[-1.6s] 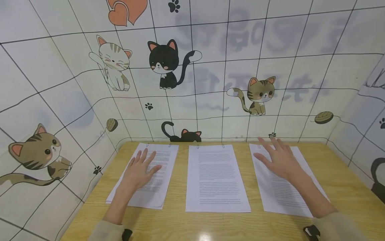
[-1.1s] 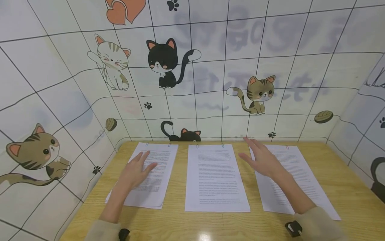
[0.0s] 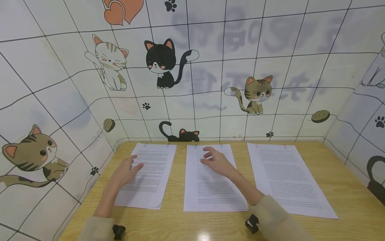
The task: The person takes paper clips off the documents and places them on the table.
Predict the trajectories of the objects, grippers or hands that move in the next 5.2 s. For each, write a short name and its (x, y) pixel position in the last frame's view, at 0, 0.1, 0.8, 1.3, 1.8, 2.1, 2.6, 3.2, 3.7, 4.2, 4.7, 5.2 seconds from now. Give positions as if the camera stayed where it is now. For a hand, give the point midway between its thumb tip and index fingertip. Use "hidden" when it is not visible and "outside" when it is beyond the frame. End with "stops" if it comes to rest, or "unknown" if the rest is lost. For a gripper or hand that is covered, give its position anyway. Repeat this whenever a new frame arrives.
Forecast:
printed paper stack: (145, 175) (145, 175) (145, 175) (145, 175) (146, 176) (146, 179) (147, 173) (147, 169) (148, 164) (151, 162) (157, 161) (165, 159)
blue paper clip: (167, 145) (167, 145) (167, 145) (167, 145) (168, 147) (172, 149) (171, 140) (171, 132) (169, 125) (173, 122) (176, 119) (185, 116)
blue paper clip: (145, 145) (145, 145) (145, 145) (145, 145) (145, 147) (149, 145) (144, 136) (143, 129) (137, 122) (141, 119) (145, 118) (153, 116)
left hand: (141, 160) (139, 160) (128, 164) (126, 170) (128, 174) (129, 172) (127, 171) (127, 166) (126, 162) (128, 159) (133, 159) (140, 155)
right hand: (204, 155) (200, 157) (180, 169) (176, 171) (175, 171) (172, 173) (175, 170) (175, 168) (179, 159) (178, 158) (184, 157) (194, 155)

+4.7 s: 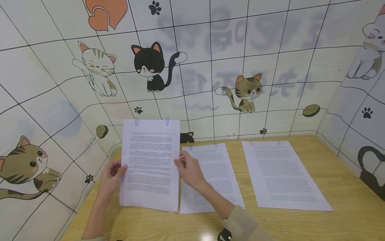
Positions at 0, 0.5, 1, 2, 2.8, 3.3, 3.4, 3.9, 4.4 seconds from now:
printed paper stack: (150, 164) (158, 162) (169, 163) (197, 165) (214, 162) (215, 165) (214, 164) (214, 164) (218, 172)
blue paper clip: (167, 122) (176, 118) (186, 115) (209, 115) (227, 112) (226, 115) (227, 115) (229, 116) (242, 124)
blue paper clip: (136, 122) (144, 119) (153, 119) (174, 118) (189, 116) (187, 124) (188, 123) (189, 121) (197, 124)
printed paper stack: (211, 177) (214, 178) (214, 186) stops
left hand: (127, 164) (134, 160) (147, 161) (174, 163) (188, 162) (194, 158) (194, 157) (192, 157) (196, 161)
right hand: (177, 159) (187, 156) (200, 152) (227, 155) (244, 157) (247, 160) (247, 160) (247, 162) (252, 149)

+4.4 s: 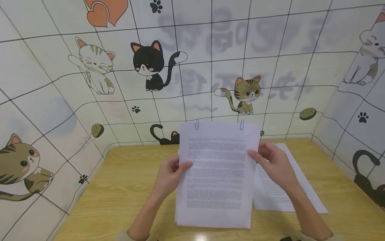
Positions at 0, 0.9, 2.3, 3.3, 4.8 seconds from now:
printed paper stack: (217, 174) (220, 184) (216, 180) (201, 170) (196, 165)
blue paper clip: (242, 125) (256, 141) (271, 137) (259, 149) (247, 194)
blue paper clip: (197, 125) (207, 134) (197, 131) (181, 125) (175, 122)
left hand: (195, 162) (200, 166) (193, 164) (181, 158) (175, 156)
right hand: (251, 151) (263, 141) (279, 135) (264, 147) (248, 189)

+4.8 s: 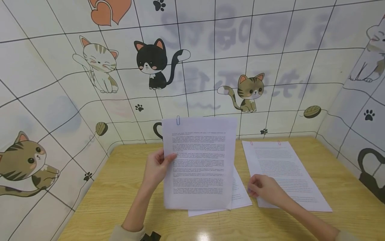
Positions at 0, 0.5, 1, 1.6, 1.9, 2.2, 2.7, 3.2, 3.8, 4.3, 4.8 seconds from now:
printed paper stack: (199, 163) (199, 164) (200, 164) (200, 164) (200, 164) (200, 164) (200, 164) (202, 165) (204, 169) (205, 178) (207, 185)
blue paper clip: (250, 192) (243, 193) stops
blue paper clip: (178, 120) (178, 120) (179, 120) (179, 120) (179, 120) (180, 121) (180, 121) (182, 121) (190, 125) (202, 133) (211, 141)
printed paper stack: (240, 194) (237, 199) (237, 203) stops
left hand: (179, 154) (179, 154) (180, 154) (180, 154) (180, 154) (180, 154) (180, 155) (181, 154) (184, 156) (189, 159) (193, 164)
right hand: (251, 187) (243, 190) (245, 192) (244, 189) (245, 185) (246, 177) (248, 160) (247, 145) (245, 137) (229, 137) (217, 141)

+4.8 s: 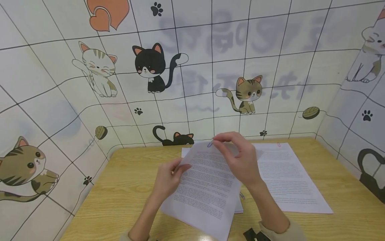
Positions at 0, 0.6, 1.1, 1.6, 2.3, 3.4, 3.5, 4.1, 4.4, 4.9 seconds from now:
printed paper stack: (207, 187) (207, 188) (208, 188) (207, 187) (205, 184) (202, 175) (201, 174) stops
blue paper clip: (211, 143) (211, 145) (211, 146) (222, 140) (234, 143) (250, 151) (250, 154) (249, 170) (249, 181) (247, 192)
left hand: (193, 167) (194, 167) (194, 167) (192, 166) (189, 164) (181, 160) (181, 159) stops
right hand: (217, 143) (217, 144) (218, 144) (229, 140) (240, 143) (255, 150) (255, 152) (252, 168) (250, 177) (248, 189)

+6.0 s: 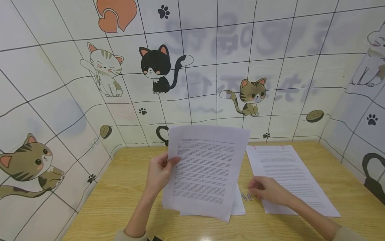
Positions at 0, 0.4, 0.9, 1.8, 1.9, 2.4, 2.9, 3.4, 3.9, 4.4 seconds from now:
printed paper stack: (205, 172) (204, 171) (203, 169) (201, 165) (202, 165) (203, 163) (204, 156) (197, 154) (182, 157) (171, 157)
left hand: (183, 157) (182, 157) (181, 157) (179, 154) (180, 154) (180, 153) (179, 158) (172, 157) (159, 155) (148, 155)
right hand: (251, 191) (248, 181) (245, 165) (237, 172) (237, 173) (237, 171) (236, 165) (227, 160) (212, 160) (200, 167)

